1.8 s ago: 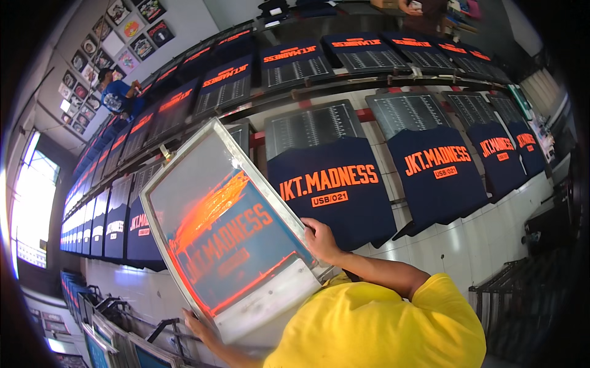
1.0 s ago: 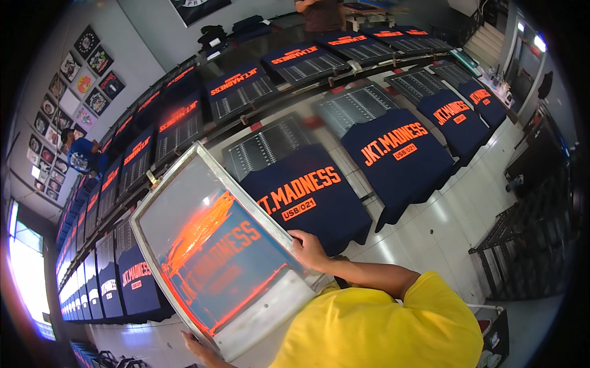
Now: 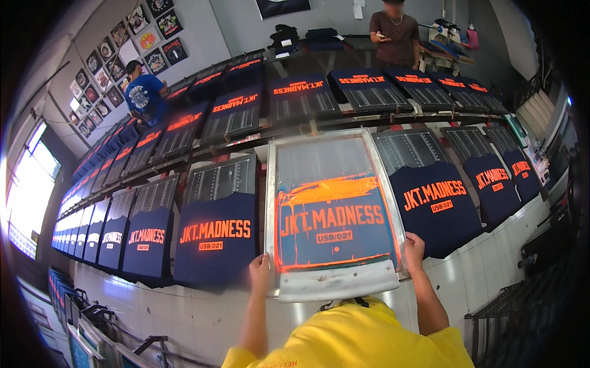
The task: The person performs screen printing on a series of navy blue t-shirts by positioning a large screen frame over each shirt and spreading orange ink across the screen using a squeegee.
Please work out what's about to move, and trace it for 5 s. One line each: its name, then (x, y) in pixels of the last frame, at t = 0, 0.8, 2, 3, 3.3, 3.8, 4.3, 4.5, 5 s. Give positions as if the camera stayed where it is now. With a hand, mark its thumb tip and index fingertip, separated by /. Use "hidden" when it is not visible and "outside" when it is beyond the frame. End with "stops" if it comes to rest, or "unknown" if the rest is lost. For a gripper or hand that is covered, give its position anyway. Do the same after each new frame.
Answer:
metal-handled squeegee: (338, 282) (338, 276) (338, 279) (336, 242) (330, 198) (327, 193) (338, 256) (342, 243) (333, 192)
left hand: (265, 253)/(268, 256) (267, 252)/(270, 259) (266, 255)/(264, 256) (336, 285)/(343, 295) (335, 287)/(338, 301) (335, 290)/(337, 303) (334, 290)/(337, 301) (334, 293)/(338, 300) (332, 292)/(332, 306)
right hand: (406, 240)/(405, 233) (403, 233)/(402, 226) (403, 231)/(401, 227) (351, 247)/(351, 235) (341, 203)/(342, 193) (338, 200)/(337, 190) (354, 256)/(352, 249) (359, 242)/(357, 235) (346, 194)/(345, 187)

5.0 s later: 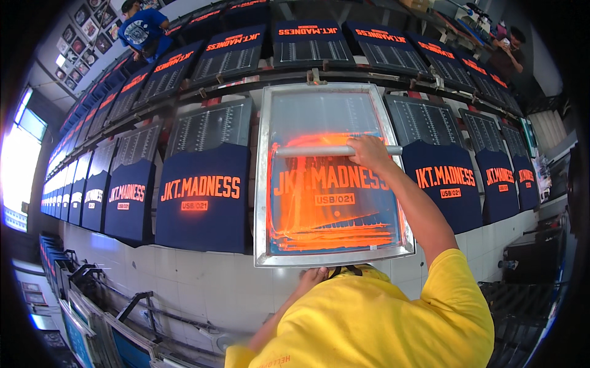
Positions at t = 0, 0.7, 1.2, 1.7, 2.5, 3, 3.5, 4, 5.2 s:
metal-handled squeegee: (337, 151) (341, 241) (339, 247) (339, 246) (339, 245) (344, 203) (336, 139) (336, 152) hidden
left hand: (325, 265)/(322, 279) (323, 265)/(324, 274) (323, 264)/(322, 274) (277, 275)/(279, 280) (328, 266)/(328, 273) (331, 262)/(334, 276) (335, 266)/(338, 266) (336, 267)/(337, 270) (319, 183)/(319, 192)
right hand: (353, 156)/(353, 148) (362, 243)/(360, 236) (348, 266)/(353, 244) (394, 224)/(402, 213) (365, 257)/(357, 242) (364, 208)/(367, 200) (351, 146)/(349, 134) (352, 159)/(353, 152) (382, 258)/(386, 253)

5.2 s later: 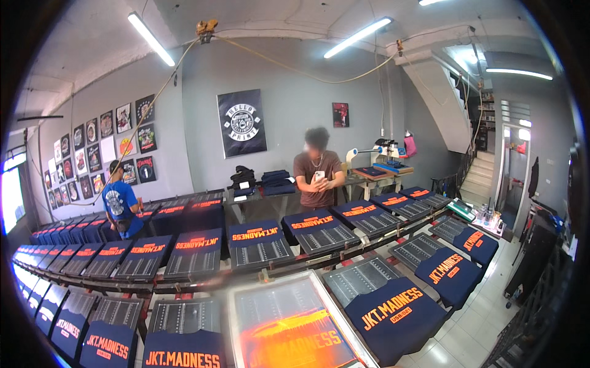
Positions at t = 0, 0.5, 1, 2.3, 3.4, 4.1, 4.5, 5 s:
metal-handled squeegee: hidden hidden outside outside (312, 367) (296, 338) outside (299, 365)
left hand: (287, 351)/(289, 358) outside outside outside outside (252, 350)/(255, 345) outside outside
right hand: outside (398, 364)/(402, 360) (375, 356)/(374, 353) outside (353, 351)/(350, 347) (338, 328)/(336, 323) outside (346, 351)/(343, 348)

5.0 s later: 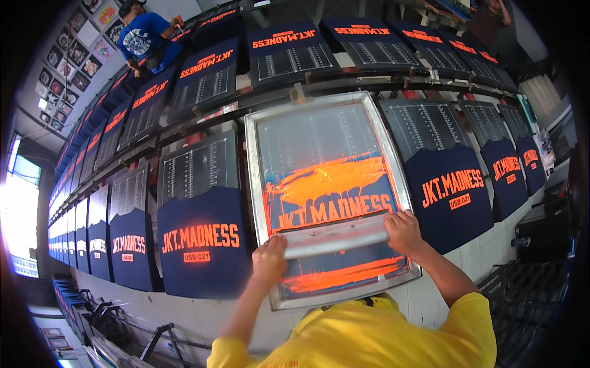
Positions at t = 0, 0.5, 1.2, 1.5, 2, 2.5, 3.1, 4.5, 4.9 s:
aluminum screen printing frame: (327, 196) (327, 196) (327, 196) (327, 196) (327, 196) (330, 193) (328, 195) (228, 221) (203, 224)
metal-handled squeegee: (334, 237) (325, 185) (345, 254) (346, 275) (343, 279) (343, 271) (343, 277) (254, 298) (226, 292)
left hand: (277, 256)/(283, 244) (266, 200)/(272, 193) (281, 273)/(289, 262) (290, 295)/(295, 287) (300, 304)/(296, 288) (266, 276)/(264, 270) (262, 270)/(262, 271) (183, 279)/(187, 279) (168, 274)/(171, 274)
right hand: (392, 233)/(390, 228) (380, 179)/(380, 175) (403, 247)/(403, 244) (393, 273)/(395, 268) (386, 282)/(396, 265) (414, 234)/(414, 230) (414, 231)/(413, 228) (336, 259)/(336, 264) (294, 259)/(296, 264)

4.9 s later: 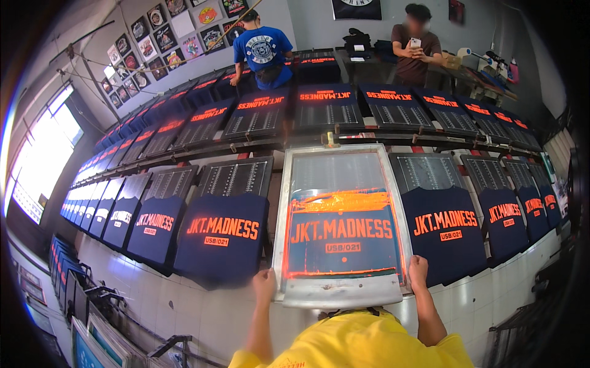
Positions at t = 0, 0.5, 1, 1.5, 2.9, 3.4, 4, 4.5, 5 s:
metal-handled squeegee: (342, 292) (339, 290) (337, 292) (334, 294) (336, 287) (344, 250) (341, 204) (344, 237) (344, 252)
left hand: (271, 270)/(270, 272) (269, 268)/(269, 270) (267, 269)/(266, 271) (265, 267)/(262, 276) (318, 312)/(317, 315) (336, 301)/(341, 310) (335, 304)/(335, 315) (334, 303)/(334, 311) (339, 303)/(338, 312)
right hand: (414, 257)/(411, 264) (410, 256)/(408, 261) (406, 257)/(404, 262) (404, 257)/(400, 261) (352, 293)/(347, 280) (359, 253)/(359, 244) (355, 208)/(356, 201) (360, 242)/(361, 235) (359, 259)/(362, 250)

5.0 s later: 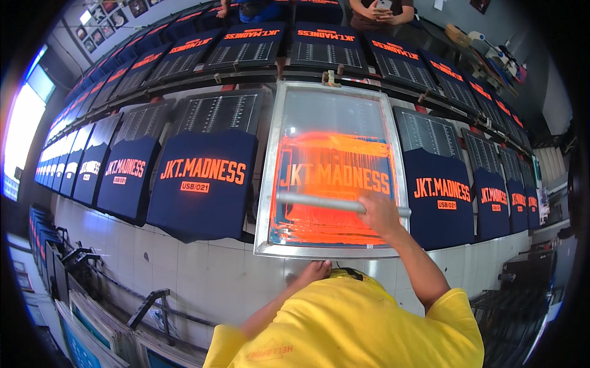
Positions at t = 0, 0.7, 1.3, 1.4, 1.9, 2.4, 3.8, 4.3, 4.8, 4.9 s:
metal-handled squeegee: (342, 204) (335, 163) (344, 221) (347, 220) (344, 225) (337, 240) (336, 242) (336, 250) stops
left hand: (331, 260)/(328, 269) (330, 261)/(331, 266) (328, 257)/(327, 268) (327, 257)/(327, 266) (325, 263)/(323, 265) (323, 261)/(323, 266) (287, 250)/(296, 238) (284, 253)/(288, 234) (251, 227)/(251, 232) (249, 228)/(249, 231)
right hand: (358, 214)/(363, 205) (349, 171)/(351, 163) (363, 229)/(365, 220) (365, 230)/(367, 221) (363, 233)/(361, 228) (361, 242)/(360, 239) (387, 250)/(388, 241) (391, 246)/(400, 231) (400, 225)/(400, 218) (399, 225)/(399, 218)

